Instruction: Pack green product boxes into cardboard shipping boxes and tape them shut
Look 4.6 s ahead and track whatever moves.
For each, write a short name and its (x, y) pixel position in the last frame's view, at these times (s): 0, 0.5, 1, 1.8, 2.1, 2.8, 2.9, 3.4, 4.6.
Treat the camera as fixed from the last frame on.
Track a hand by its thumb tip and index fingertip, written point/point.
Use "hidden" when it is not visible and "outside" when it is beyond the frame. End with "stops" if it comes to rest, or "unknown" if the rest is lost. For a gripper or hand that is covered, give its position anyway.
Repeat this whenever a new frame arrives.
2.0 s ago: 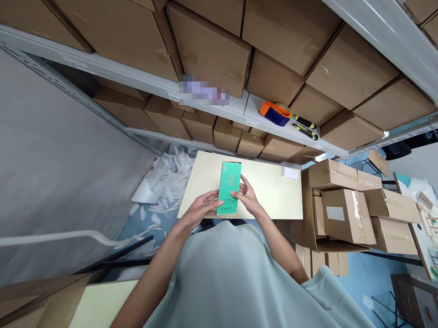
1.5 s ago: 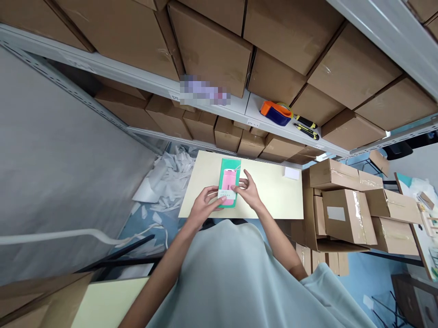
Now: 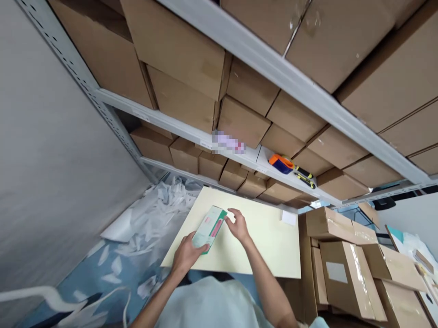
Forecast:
stack of green product boxes: (209, 229) (206, 216) (203, 202) stops
right hand: (223, 217)/(226, 211) (215, 222)/(217, 215) (212, 231)/(215, 224) outside unknown

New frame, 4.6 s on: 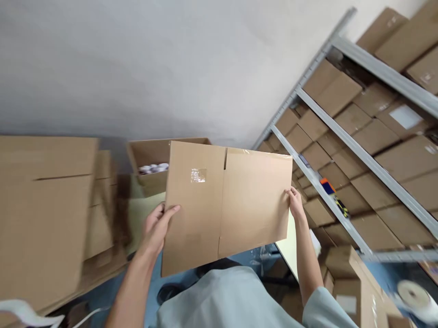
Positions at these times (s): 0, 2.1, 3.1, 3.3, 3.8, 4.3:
brown cardboard shipping box: (227, 204) (305, 193) (315, 200) (316, 201) (313, 195) (307, 197)
left hand: (180, 206)/(177, 204) (299, 183)/(291, 174) (299, 185)/(297, 182) (302, 185)/(301, 185) (300, 181)/(302, 179) (296, 192)/(299, 191)
right hand: (286, 190)/(284, 189) (339, 233)/(333, 235) (338, 222)/(340, 232) (340, 226)/(338, 234) (333, 219)/(330, 224) (322, 212)/(321, 215)

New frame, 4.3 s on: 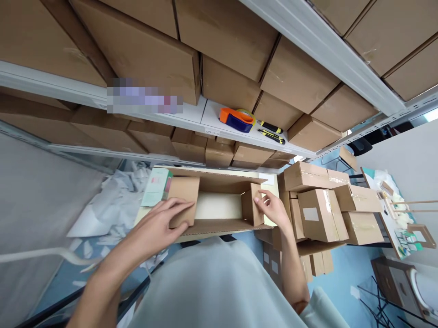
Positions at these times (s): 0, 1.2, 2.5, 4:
brown cardboard shipping box: (218, 202) (225, 199) (217, 199) (186, 237)
left hand: (189, 221)/(195, 204) (196, 186)/(175, 165) (189, 198)/(181, 177) (229, 130)/(230, 118)

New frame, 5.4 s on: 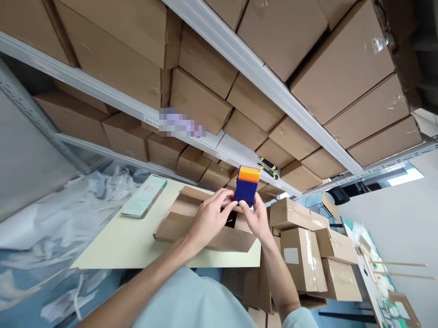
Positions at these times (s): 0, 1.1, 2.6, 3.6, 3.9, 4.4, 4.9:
brown cardboard shipping box: (198, 223) (198, 223) hidden (190, 219) (192, 216) (205, 227) (206, 224)
orange and blue tape dispenser: (247, 186) (230, 214) (224, 212) (213, 212) (210, 212) (200, 196) (229, 213)
left hand: (236, 201)/(237, 200) (178, 229)/(198, 225) unknown
right hand: (240, 201)/(240, 195) (238, 217)/(233, 227) (203, 216)/(226, 221) (183, 215)/(219, 220) (176, 219)/(215, 218) (150, 205)/(193, 203) (202, 218)/(232, 220)

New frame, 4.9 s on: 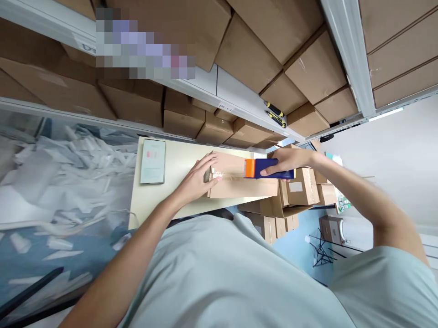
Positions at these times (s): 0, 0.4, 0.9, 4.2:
orange and blue tape dispenser: (266, 169) (262, 171) (265, 173) (278, 178)
left hand: (221, 177)/(222, 161) (230, 179)/(223, 159) (235, 178)/(222, 156) (231, 178)/(214, 163)
right hand: (259, 179)/(278, 176) (267, 180)/(272, 179) (274, 181)/(278, 178) (283, 180)/(286, 182)

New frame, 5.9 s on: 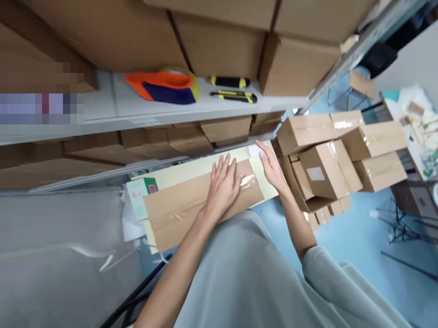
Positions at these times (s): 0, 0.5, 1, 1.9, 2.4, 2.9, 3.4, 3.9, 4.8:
brown cardboard shipping box: (204, 202) (207, 199) (205, 200) (194, 207) (197, 204) (194, 211) (196, 193) (206, 197) (204, 194)
left hand: (240, 173)/(235, 158) (246, 173)/(235, 156) (246, 173)/(236, 156) (169, 197)/(120, 188) (160, 199)/(125, 188) (95, 220)/(148, 202) (134, 220)/(160, 214) unknown
right hand: (259, 148)/(252, 138) (250, 157)/(244, 147) (256, 157)/(255, 146) (221, 170)/(235, 145) (230, 170)/(249, 150) (252, 173)/(237, 175) (242, 194)/(244, 186) (241, 179)/(242, 179) (248, 185)/(246, 187)

